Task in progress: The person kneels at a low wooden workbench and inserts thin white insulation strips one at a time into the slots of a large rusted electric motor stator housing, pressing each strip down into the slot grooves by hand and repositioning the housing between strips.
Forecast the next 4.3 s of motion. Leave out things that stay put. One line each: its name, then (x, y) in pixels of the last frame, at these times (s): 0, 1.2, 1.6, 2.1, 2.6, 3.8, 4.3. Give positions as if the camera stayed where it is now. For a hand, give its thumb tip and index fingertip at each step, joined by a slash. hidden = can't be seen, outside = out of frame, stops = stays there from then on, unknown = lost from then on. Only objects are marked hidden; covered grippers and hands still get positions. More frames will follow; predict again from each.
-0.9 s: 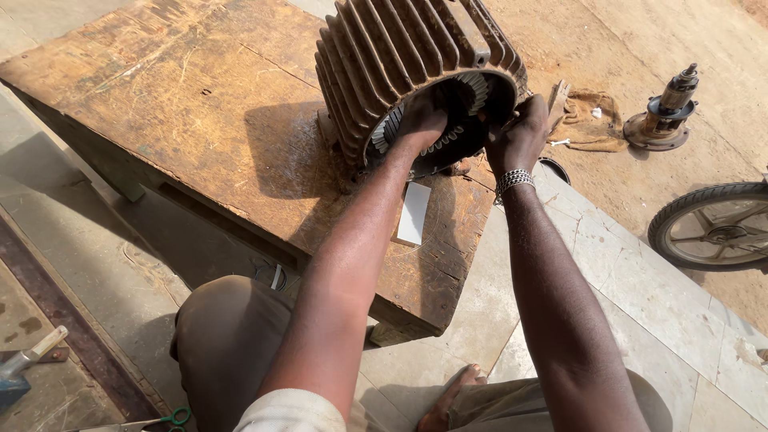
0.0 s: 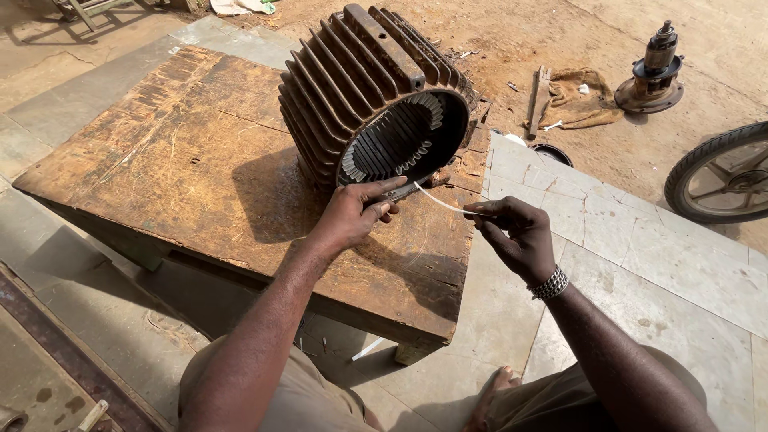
white insulation paper strip: (437, 200) (429, 253) (429, 234) hidden hidden (464, 140) (459, 140)
left hand: (386, 206)/(402, 178) (422, 251)/(430, 243) (419, 233)/(423, 223) (461, 165)/(477, 162) (469, 151)/(485, 145) (461, 155)/(469, 152) (458, 155)/(471, 153)
right hand: (481, 221)/(478, 213) (434, 265)/(434, 235) (438, 243)/(442, 231) (453, 144)/(463, 142) (458, 142)/(459, 142) (474, 163)/(476, 161) (467, 160)/(468, 157)

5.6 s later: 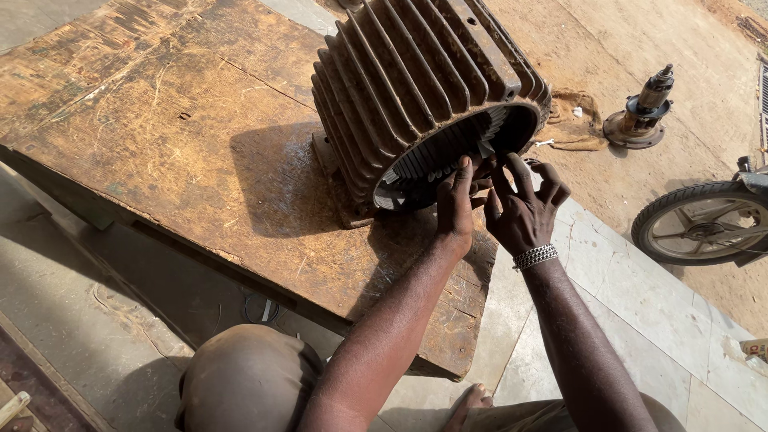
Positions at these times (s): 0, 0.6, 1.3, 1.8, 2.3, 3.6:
left hand: (464, 159)/(484, 161) (465, 164)/(472, 164) (444, 112)/(436, 109) (435, 107)/(425, 99) (467, 195)/(434, 153) (432, 226)/(402, 182)
right hand: (495, 197)/(493, 174) (487, 197)/(485, 163) (488, 139)/(543, 102) (470, 155)/(539, 98) (464, 143)/(535, 95) (461, 136)/(516, 97)

